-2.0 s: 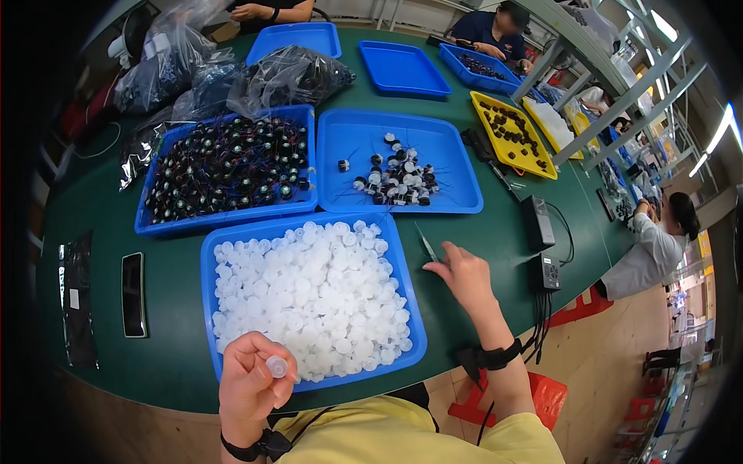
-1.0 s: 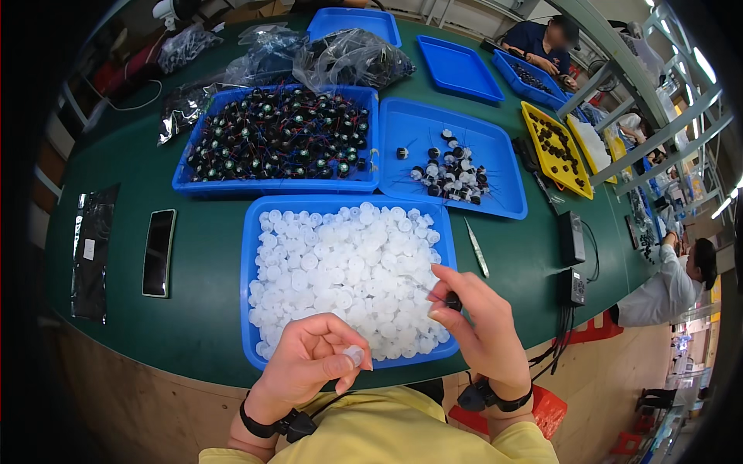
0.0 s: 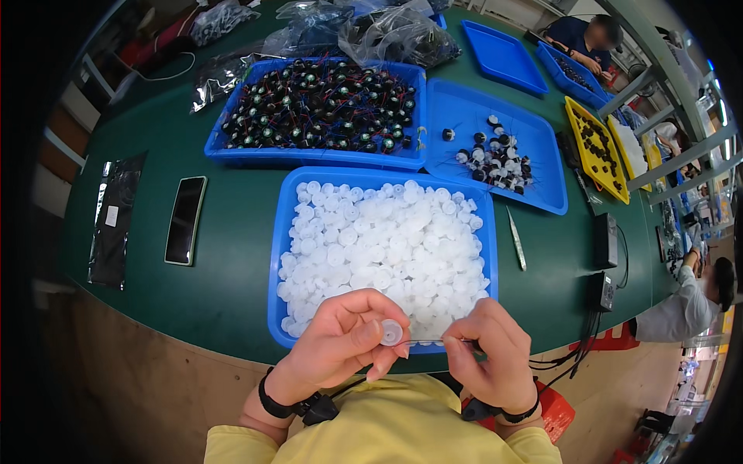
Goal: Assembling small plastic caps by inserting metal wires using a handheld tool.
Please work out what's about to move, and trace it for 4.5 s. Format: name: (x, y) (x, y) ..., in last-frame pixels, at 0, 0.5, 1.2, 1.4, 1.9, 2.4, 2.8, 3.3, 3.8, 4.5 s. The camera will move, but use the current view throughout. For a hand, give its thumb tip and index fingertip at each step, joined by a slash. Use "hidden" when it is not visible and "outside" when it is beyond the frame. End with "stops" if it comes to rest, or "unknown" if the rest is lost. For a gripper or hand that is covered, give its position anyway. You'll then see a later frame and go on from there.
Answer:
translucent white plastic cap: (390, 333) (394, 346) (392, 356) (390, 353) (392, 353) (394, 352) (395, 344) stops
left hand: (375, 321)/(401, 320) (379, 338)/(407, 336) (379, 350)/(407, 346) (376, 345)/(404, 344) (381, 347)/(404, 345) (390, 347)/(409, 342) (392, 342)/(407, 336) (384, 337)/(406, 340) (374, 339)/(400, 342) (379, 348)/(397, 341)
right hand: (443, 344)/(451, 331) (448, 361)/(437, 364) (436, 366)/(431, 368) (438, 365)/(428, 369) (436, 362)/(424, 370) (438, 360)/(435, 353) (427, 351)/(429, 352) (423, 352)/(427, 342) (421, 347)/(426, 340) (426, 346)/(428, 343)

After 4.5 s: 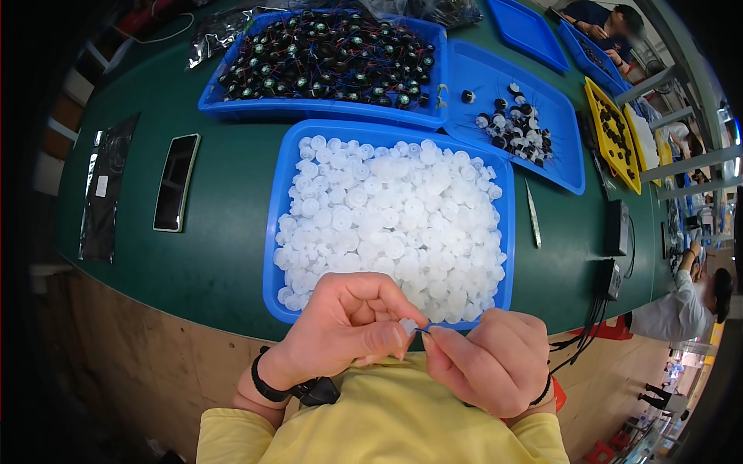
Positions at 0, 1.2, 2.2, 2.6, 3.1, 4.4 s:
translucent white plastic cap: (407, 328) (401, 322) (389, 313) (391, 319) (393, 318) (411, 311)
black round component with wires: hidden (465, 351) (445, 336) (443, 333) (439, 344) (441, 312)
left hand: (396, 333)/(412, 321) (393, 322)/(412, 311) (383, 316)/(390, 298) (377, 323)/(387, 302) (374, 308)/(393, 304) (413, 335)/(416, 291)
right hand: (446, 330)/(450, 328) (439, 327)/(443, 319) (428, 323)/(434, 307) (429, 328)/(431, 308) (427, 327)/(430, 316) (424, 324)/(426, 292)

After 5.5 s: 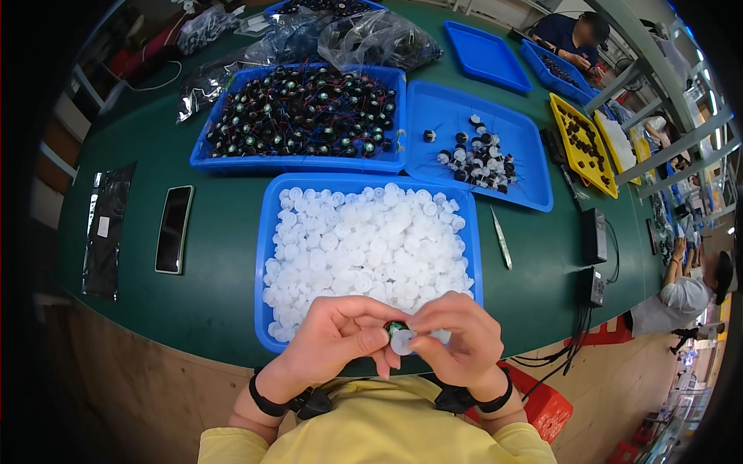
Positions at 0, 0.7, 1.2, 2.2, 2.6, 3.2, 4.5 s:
translucent white plastic cap: (403, 341) (410, 348) (413, 340) (412, 363) (416, 348) (434, 365) (414, 354)
black round component with wires: (396, 328) (400, 339) (402, 336) (402, 354) (415, 337) (429, 355) hidden
left hand: (385, 338)/(403, 318) (395, 359)/(404, 321) (399, 348)/(412, 317) (396, 362)/(404, 292) (398, 354)/(404, 301) (410, 367)/(397, 337) (408, 354)/(412, 304)
right hand: (408, 334)/(417, 320) (412, 345)/(424, 334) (418, 336)/(428, 333) (405, 384)/(391, 346) (403, 360)/(411, 322) (424, 374)/(412, 341) (406, 353)/(401, 326)

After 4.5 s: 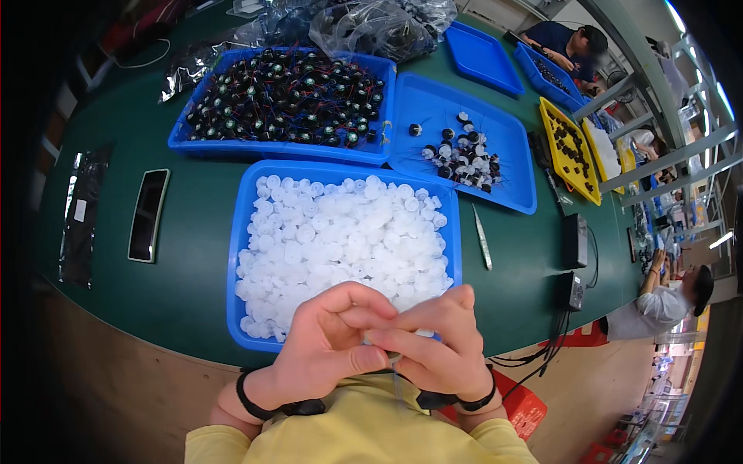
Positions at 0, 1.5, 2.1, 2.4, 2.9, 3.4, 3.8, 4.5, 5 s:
translucent white plastic cap: hidden (319, 190) (311, 241) (307, 277) (324, 284) (340, 292) (354, 299) (370, 353) (352, 316)
black round component with wires: hidden hidden hidden (360, 169) (398, 328) (417, 336) (451, 323) hidden hidden
left hand: (387, 357)/(391, 303) (315, 195)/(310, 192) (283, 235)/(297, 236) (304, 258)/(325, 274) (380, 302)/(381, 324) (386, 324)/(383, 332) (351, 301)/(374, 273) (353, 355)/(383, 330) (339, 314)/(361, 298)
right hand: (384, 355)/(379, 328) (365, 142)/(375, 134) (346, 117)/(359, 113) (337, 196)/(354, 163) (377, 350)/(397, 316) (402, 340)/(407, 326) (425, 322)/(430, 314) (411, 363)/(430, 354) (481, 237)/(492, 240)

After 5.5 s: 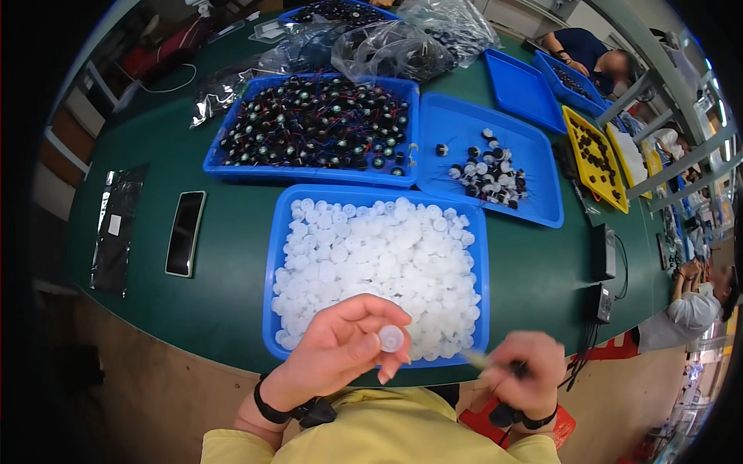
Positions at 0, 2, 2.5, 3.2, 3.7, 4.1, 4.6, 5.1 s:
metal tweezers: (478, 361) (518, 260) (515, 267) stops
translucent white plastic cap: (390, 339) (371, 340) (405, 360) (394, 353) (388, 364) (368, 364) (381, 355) (380, 357)
black round component with wires: (519, 369) hidden hidden (418, 347) (443, 353) (463, 357) hidden hidden
left hand: (373, 336)/(404, 321) (369, 340)/(383, 328) (398, 366)/(414, 350) (393, 367)/(405, 334) (385, 378)/(401, 345) (366, 376)/(382, 347) (371, 357)/(400, 339) (361, 358)/(396, 344)
right hand: (476, 369)/(492, 357) (506, 269)/(510, 262) (453, 319)/(444, 305) (427, 351)/(419, 333) (419, 348)/(413, 336) (429, 341)/(430, 338) (440, 383)/(437, 375) (448, 378)/(431, 370)

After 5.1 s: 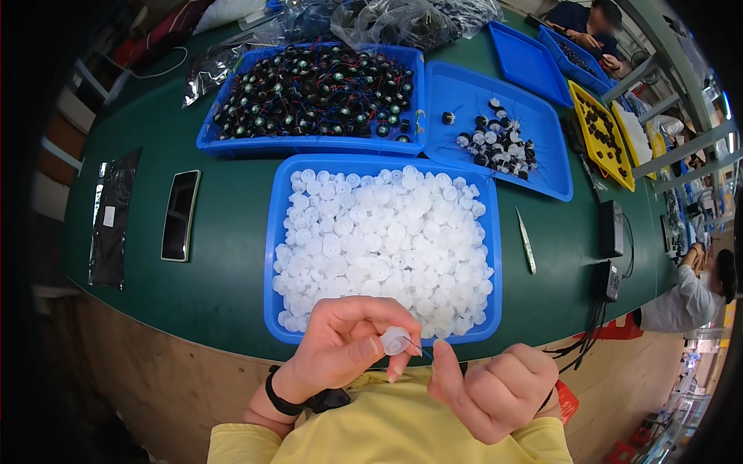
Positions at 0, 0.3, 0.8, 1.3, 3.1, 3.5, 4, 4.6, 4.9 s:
translucent white plastic cap: (395, 340) (397, 337) (397, 337) (395, 337) (389, 324) stops
left hand: (374, 342)/(411, 324) (378, 339)/(414, 321) (387, 340)/(413, 321) (381, 339)/(410, 320) (371, 326)/(404, 308) (367, 324)/(402, 307) (375, 322)/(405, 300) (372, 323)/(393, 307) (373, 325)/(394, 306)
right hand: (467, 361)/(450, 352) (463, 356)/(451, 358) (462, 357)/(454, 354) (459, 356)/(446, 343) (430, 338)/(435, 325) (429, 336)/(433, 325) (425, 336)/(429, 322) (437, 334)/(428, 318) (437, 327)/(432, 316)

